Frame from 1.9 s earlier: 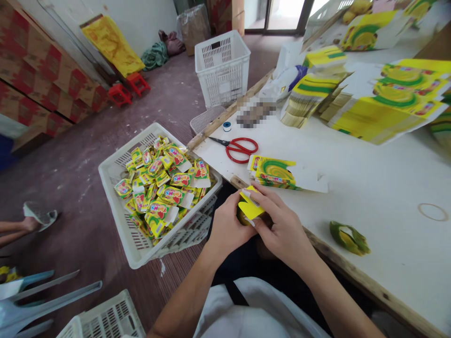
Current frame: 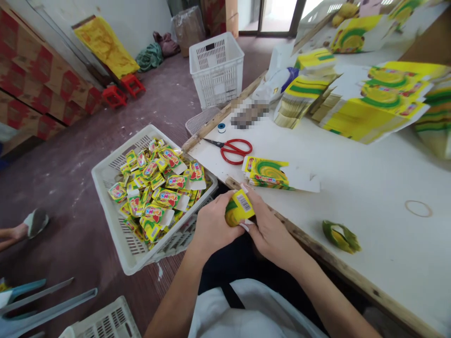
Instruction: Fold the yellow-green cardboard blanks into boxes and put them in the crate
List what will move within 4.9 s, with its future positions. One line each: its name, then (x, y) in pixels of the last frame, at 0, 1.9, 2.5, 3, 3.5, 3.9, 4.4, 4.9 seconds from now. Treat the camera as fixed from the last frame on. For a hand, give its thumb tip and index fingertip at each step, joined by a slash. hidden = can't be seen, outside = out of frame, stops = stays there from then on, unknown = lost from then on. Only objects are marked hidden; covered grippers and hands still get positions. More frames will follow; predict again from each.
yellow-green cardboard box: (239, 208) (164, 182) stops
yellow-green cardboard box: (272, 173) (224, 203) (234, 205) (249, 213) (248, 225) (245, 222) (241, 215) (236, 207)
left hand: (244, 223)/(239, 194) (208, 192)/(224, 197) (250, 227)/(237, 196) (261, 237)/(235, 193) (254, 237)/(246, 203) (257, 234)/(252, 211) (245, 229)/(238, 203) (234, 218)/(226, 193)
right hand: (243, 220)/(238, 186) (234, 225)/(236, 206) (253, 214)/(234, 212) (264, 195)/(239, 189) (245, 208)/(229, 199) (245, 222)/(229, 195) (255, 220)/(235, 205) (247, 219)/(248, 183)

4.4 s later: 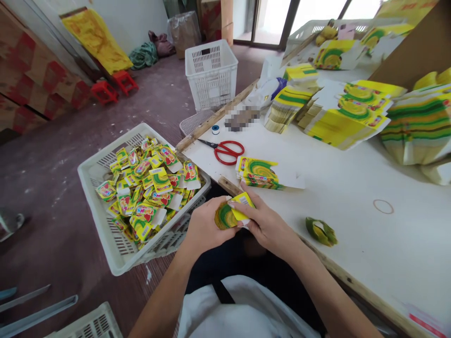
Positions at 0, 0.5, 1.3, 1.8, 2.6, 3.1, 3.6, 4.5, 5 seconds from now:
yellow-green cardboard box: (233, 212) (228, 205) hidden hidden hidden hidden hidden hidden hidden
yellow-green cardboard box: (263, 172) (263, 172) (260, 171) (210, 201) (205, 200) (209, 203) (205, 200) (206, 204) (205, 205)
left hand: (236, 226)/(230, 201) (226, 215)/(219, 192) (217, 204)/(211, 192) (201, 191)/(222, 179) (185, 197)/(210, 186) (193, 198)/(215, 186) (185, 195)/(215, 186) (195, 196)/(203, 185) (209, 196)/(216, 200)
right hand: (246, 217)/(227, 203) (238, 216)/(240, 182) (274, 183)/(269, 170) (233, 217)/(232, 199) (222, 218)/(227, 205) (222, 222)/(230, 202) (220, 222)/(227, 196) (219, 224)/(223, 201) (220, 224)/(219, 205)

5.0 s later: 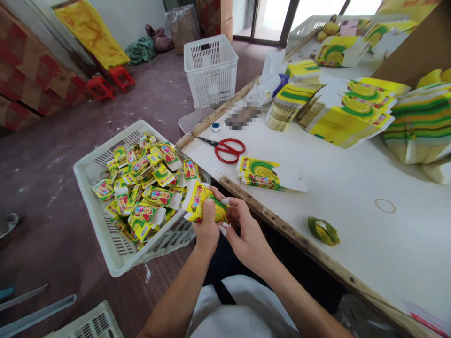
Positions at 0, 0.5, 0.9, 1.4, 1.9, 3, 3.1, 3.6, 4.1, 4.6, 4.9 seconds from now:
yellow-green cardboard box: (207, 206) (208, 206) (208, 206) (209, 206) (210, 206) (219, 202) (216, 204) (208, 208) (204, 206) (227, 203) (235, 202)
left hand: (211, 196)/(218, 199) (211, 197)/(218, 200) (211, 197)/(218, 201) (214, 196)/(219, 198) (214, 195)/(218, 200) (211, 198)/(222, 190) (201, 195)/(219, 191) (187, 195)/(208, 201) (165, 205)/(205, 195) (219, 193)/(223, 197) (205, 190)/(216, 191)
right hand: (222, 224)/(221, 205) (222, 225)/(220, 207) (222, 224)/(219, 208) (223, 225)/(220, 206) (223, 224)/(220, 207) (232, 218)/(229, 200) (230, 221)/(227, 204) (223, 225)/(210, 211) (227, 219)/(211, 212) (230, 212)/(225, 206) (248, 207)/(239, 203)

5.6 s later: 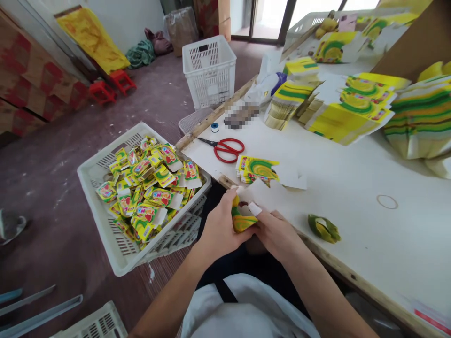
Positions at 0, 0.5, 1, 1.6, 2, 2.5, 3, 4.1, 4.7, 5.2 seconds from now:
yellow-green cardboard box: (245, 214) (235, 216) (236, 211) (238, 211) (236, 209) (235, 209) (237, 208) stops
left hand: (254, 227)/(239, 190) (248, 225)/(246, 205) (241, 228)/(234, 193) (244, 229)/(241, 194) (245, 227)/(237, 198) (241, 224)/(236, 197) (243, 224)/(237, 197) (242, 225)/(239, 197) (238, 225)/(237, 197) (243, 227)/(241, 199)
right hand: (248, 198)/(235, 185) (238, 217)/(221, 195) (249, 219)/(230, 222) (248, 218)/(232, 218) (246, 214)/(231, 207) (248, 215)/(233, 213) (247, 213)/(237, 215) (245, 214)/(238, 216) (244, 219)/(234, 207) (248, 217)/(239, 217)

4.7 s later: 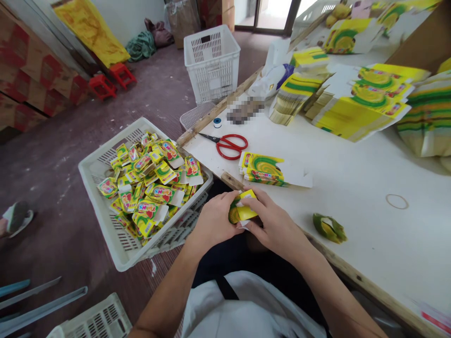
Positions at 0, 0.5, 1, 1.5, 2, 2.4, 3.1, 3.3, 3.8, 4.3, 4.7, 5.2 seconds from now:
yellow-green cardboard box: (242, 207) (243, 210) (243, 206) (249, 203) (178, 172) (163, 179) stops
yellow-green cardboard box: (266, 168) (266, 168) (266, 168) (266, 168) (266, 168) (262, 168) (218, 187) (238, 194) (247, 200) (260, 206) (250, 203) (248, 197)
left hand: (241, 224)/(241, 195) (246, 226)/(244, 197) (245, 221)/(240, 192) (250, 216)/(243, 191) (205, 190)/(174, 166) (240, 204)/(236, 190) (205, 178)/(229, 183) (229, 185)/(231, 186) (262, 217)/(252, 185) (257, 224)/(263, 193) (249, 217)/(247, 191) (251, 210)/(241, 184)
right hand: (248, 218)/(237, 206) (251, 216)/(242, 216) (248, 215)/(243, 202) (252, 208)/(253, 180) (279, 186)/(275, 167) (277, 181)/(273, 169) (234, 212)/(238, 195) (253, 200)/(250, 196) (270, 197)/(281, 170) (262, 206)/(251, 183) (267, 206)/(250, 187) (262, 202)/(266, 179)

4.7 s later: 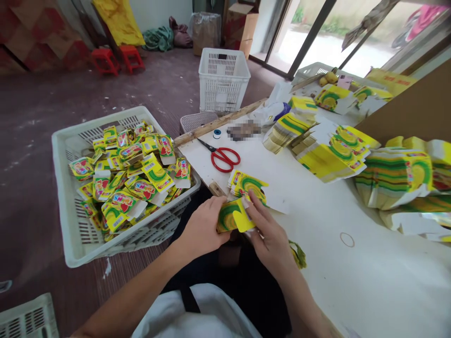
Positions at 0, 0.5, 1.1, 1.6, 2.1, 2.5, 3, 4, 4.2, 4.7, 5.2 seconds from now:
yellow-green cardboard box: (249, 185) (249, 185) (250, 183) (216, 206) (230, 209) (231, 222) (232, 226) (147, 155) hidden hidden hidden
yellow-green cardboard box: hidden hidden hidden (250, 187) (250, 187) (250, 187) (250, 187) (250, 187) (250, 185) (248, 186) (212, 204)
left hand: (228, 230)/(232, 204) (232, 223)/(228, 196) (223, 204)/(219, 194) (205, 201)/(217, 195) (209, 207)/(214, 187) (236, 239)/(233, 210) (234, 242)/(238, 214) (186, 177)/(144, 151) (196, 188)/(169, 165) (229, 216)/(222, 198) unknown
right hand: (247, 222)/(236, 201) (243, 217)/(251, 197) (260, 200)/(269, 187) (223, 229)/(228, 214) (257, 217)/(244, 214) (244, 224)/(252, 203) (231, 230)/(226, 205) (263, 196)/(264, 182) (263, 198)/(260, 185) (257, 199)/(264, 186) (220, 229)/(222, 213)

